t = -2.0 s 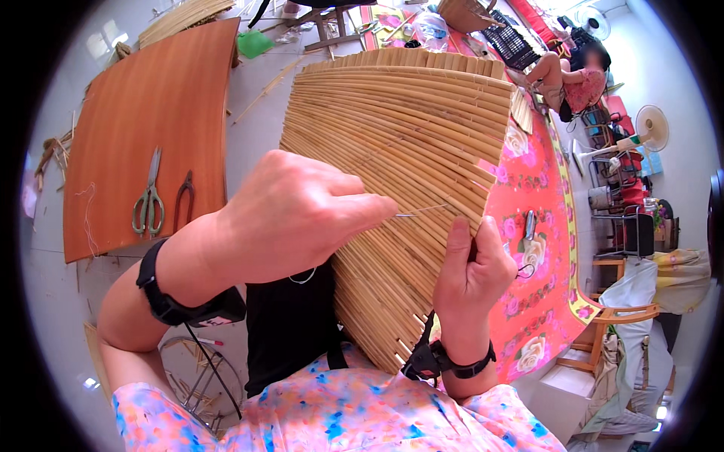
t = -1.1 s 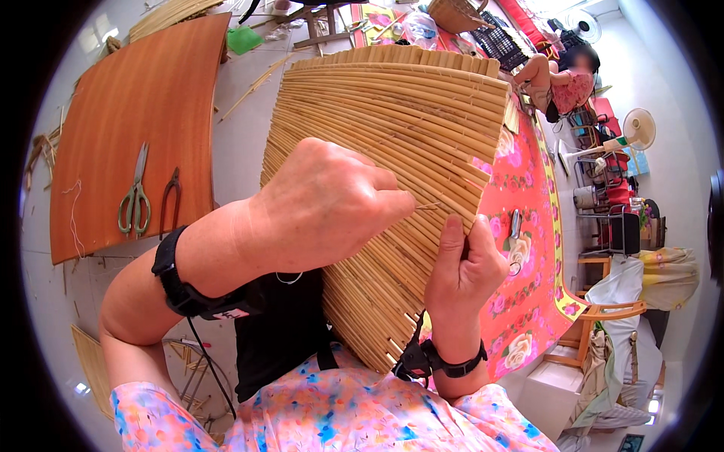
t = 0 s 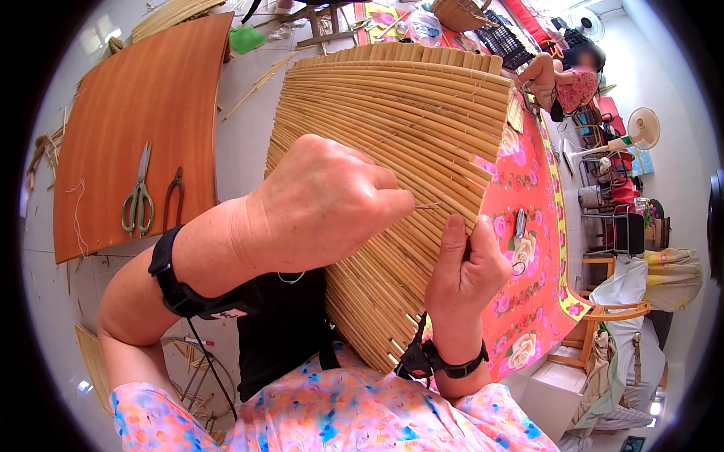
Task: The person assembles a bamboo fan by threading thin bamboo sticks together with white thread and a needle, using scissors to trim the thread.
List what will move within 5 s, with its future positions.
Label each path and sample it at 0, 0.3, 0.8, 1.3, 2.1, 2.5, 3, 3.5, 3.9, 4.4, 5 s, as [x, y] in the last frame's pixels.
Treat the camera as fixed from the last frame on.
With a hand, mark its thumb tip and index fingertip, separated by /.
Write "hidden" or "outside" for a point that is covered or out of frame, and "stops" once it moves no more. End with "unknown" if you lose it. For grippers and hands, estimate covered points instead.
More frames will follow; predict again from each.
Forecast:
bamboo stick panel: [388, 175] [388, 174] [387, 174] [388, 174] [390, 174] [388, 174] [390, 172] [396, 166] [402, 146] [408, 144] [410, 139]
needle with white thread: [427, 207] [430, 206] [430, 207] [425, 208] [426, 206] [426, 206] [419, 207] [386, 208] [354, 204] [364, 202] [374, 200]
left hand: [375, 216]/[394, 198] [375, 216]/[392, 201] [374, 219]/[393, 203] [366, 220]/[388, 206] [379, 217]/[389, 206] [380, 218]/[390, 208] [379, 213]/[390, 205] [354, 213]/[366, 206] [332, 209]/[348, 200] [345, 209]/[355, 200] [343, 199]/[353, 193]
right hand: [451, 213]/[453, 233] [451, 213]/[453, 233] [448, 215]/[452, 222] [444, 219]/[451, 229] [443, 218]/[454, 216] [443, 219]/[453, 218] [427, 225]/[439, 228] [390, 256]/[429, 213] [381, 268]/[419, 218] [385, 274]/[422, 218] [377, 273]/[417, 210]

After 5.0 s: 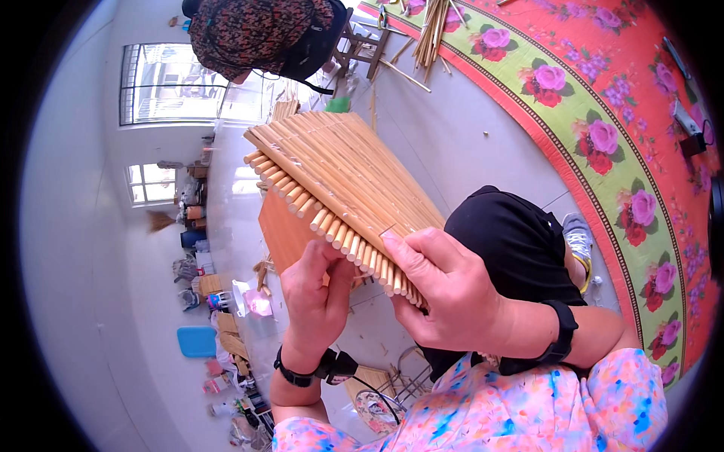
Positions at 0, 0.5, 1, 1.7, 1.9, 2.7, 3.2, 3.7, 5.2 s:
bamboo stick panel: [343, 190] [349, 189] [355, 211] [365, 207] [427, 163] [410, 215] [390, 231] [414, 199] [432, 224]
needle with white thread: [387, 231] [406, 217] hidden hidden hidden [452, 241] [481, 280] hidden [488, 270]
dark metal pliers: [357, 254] [357, 254] [357, 254] [357, 254] [357, 254] [357, 254] [357, 254] [353, 251] [459, 316]
left hand: [346, 256]/[347, 250] [356, 250]/[336, 233] [291, 204]/[310, 159] [253, 175]/[256, 181] [345, 215]/[346, 216] [506, 326]/[460, 284] [510, 346]/[483, 297] [377, 253]/[360, 247] [487, 327]/[479, 325]
right hand: [405, 292]/[389, 234] [413, 285]/[395, 230] [415, 269]/[399, 229] [391, 190]/[426, 152] [398, 114]/[464, 93] [441, 211]/[449, 176] [449, 241]/[453, 236] [491, 255]/[489, 237] [464, 245]/[469, 215]

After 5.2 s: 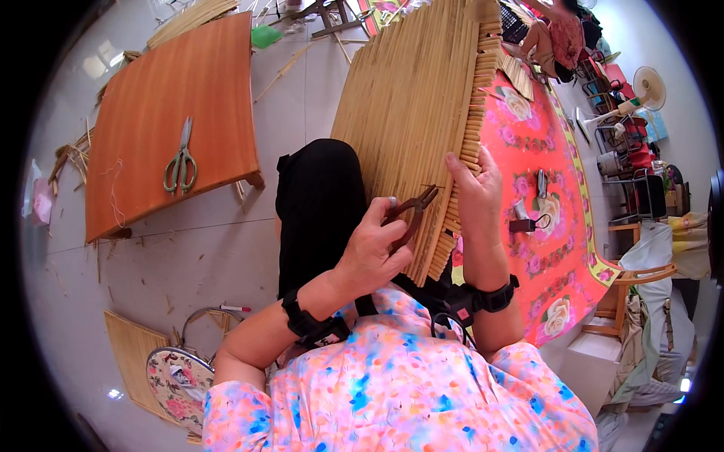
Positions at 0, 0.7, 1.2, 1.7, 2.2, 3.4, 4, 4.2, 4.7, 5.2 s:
bamboo stick panel: [419, 130] [411, 129] [400, 120] [396, 107] [402, 100] [404, 101] [412, 124] [406, 128] [403, 137] [403, 136]
needle with white thread: [432, 186] [427, 188] [371, 136] [432, 137] [429, 141] [437, 141] [179, 30] [215, 68] [306, 163] [426, 203]
dark metal pliers: [412, 210] [417, 209] [370, 163] [377, 156] [215, 152] stops
left hand: [403, 244]/[396, 241] [412, 248]/[399, 242] [372, 214]/[355, 217] [364, 201]/[357, 198] [226, 165]/[217, 159] [424, 131]/[430, 128] [145, 29]/[164, 8] unknown
right hand: [450, 151]/[451, 139] [436, 156]/[446, 146] [445, 149]/[467, 127] [446, 156]/[449, 146] [442, 157]/[445, 147] [447, 151]/[457, 132] [443, 155]/[447, 148] [444, 168]/[450, 160] [438, 185]/[450, 161] [428, 223]/[434, 205]

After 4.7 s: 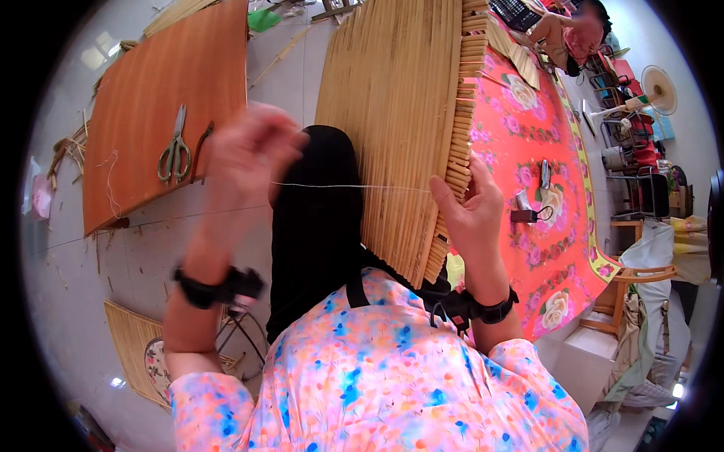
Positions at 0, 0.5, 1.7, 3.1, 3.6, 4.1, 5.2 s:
bamboo stick panel: [402, 124] [401, 123] [401, 133] [398, 125] [398, 126] [396, 127] [386, 124]
needle with white thread: [296, 153] [424, 194] [410, 199] [422, 201] [422, 201] [420, 202] [411, 203]
left hand: [282, 131]/[284, 126] [405, 195]/[405, 188] [387, 203]/[383, 207] [397, 208]/[395, 202] [396, 209]/[396, 205] [394, 210]/[394, 205] [389, 208]/[389, 205]
right hand: [436, 176]/[451, 150] [426, 215]/[433, 197] [427, 212]/[432, 199] [430, 213]/[432, 202] [428, 213]/[431, 206] [427, 213]/[430, 207] [418, 219]/[422, 200]

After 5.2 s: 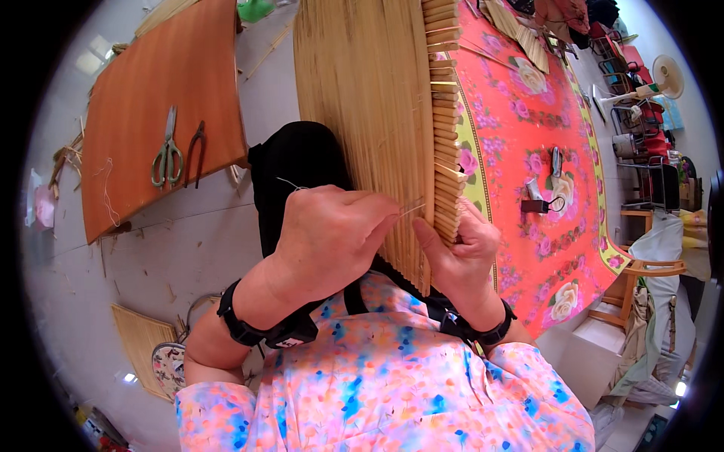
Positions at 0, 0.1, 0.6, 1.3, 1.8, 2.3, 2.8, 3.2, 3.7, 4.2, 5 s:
bamboo stick panel: [381, 119] [380, 115] [382, 104] [368, 90] [373, 89] [367, 83] [364, 84] [366, 83] [380, 97] [392, 118] [397, 109]
needle with white thread: [411, 210] [408, 209] [381, 209] hidden hidden hidden hidden hidden [380, 205] [321, 208] [421, 174]
left hand: [386, 216]/[386, 213] [383, 216]/[383, 211] [351, 226]/[364, 213] [291, 237]/[301, 223] [287, 237]/[292, 227] [305, 227]/[312, 221] [315, 220]/[324, 210] [323, 226]/[332, 214] [356, 212]/[346, 207] [306, 237]/[290, 234] [365, 192]/[386, 170]
right hand: [420, 224]/[424, 204] [418, 222]/[422, 201] [399, 230]/[414, 193] [381, 265]/[387, 190] [381, 271]/[389, 190] [381, 268]/[390, 188] [381, 265]/[389, 188] [386, 263]/[394, 186] [400, 224]/[416, 184] [430, 198]/[440, 177] [436, 195]/[445, 185]

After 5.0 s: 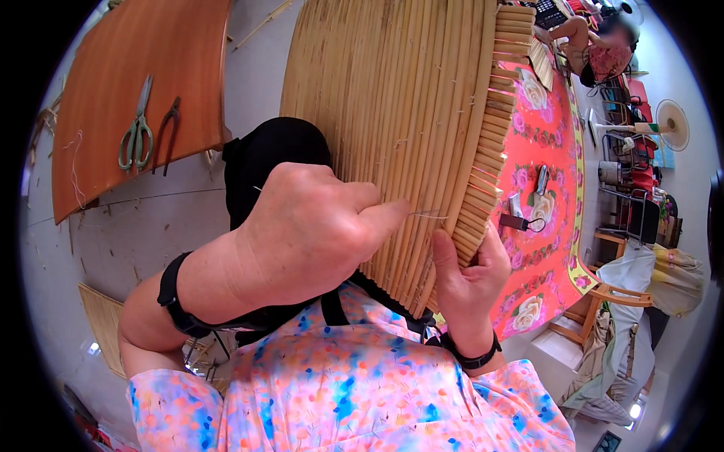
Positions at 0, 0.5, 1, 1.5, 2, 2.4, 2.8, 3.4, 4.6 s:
bamboo stick panel: [407, 124] [406, 126] [389, 132] [309, 136] [305, 153] [313, 143] [306, 140] [299, 139] [376, 152]
needle with white thread: [427, 215] [426, 216] [416, 237] hidden hidden hidden hidden hidden [390, 244]
left hand: [359, 225]/[387, 204] [357, 229]/[391, 204] [358, 246]/[389, 229] [274, 294]/[304, 278] [256, 310]/[286, 294] [265, 313]/[285, 302] [262, 313]/[266, 312] [276, 313]/[277, 307] [339, 260]/[355, 246]
right hand: [434, 233]/[446, 222] [431, 233]/[445, 221] [417, 255]/[434, 227] [350, 329]/[362, 273] [346, 344]/[351, 270] [351, 359]/[359, 272] [346, 358]/[354, 272] [345, 358]/[349, 275] [418, 258]/[424, 237]

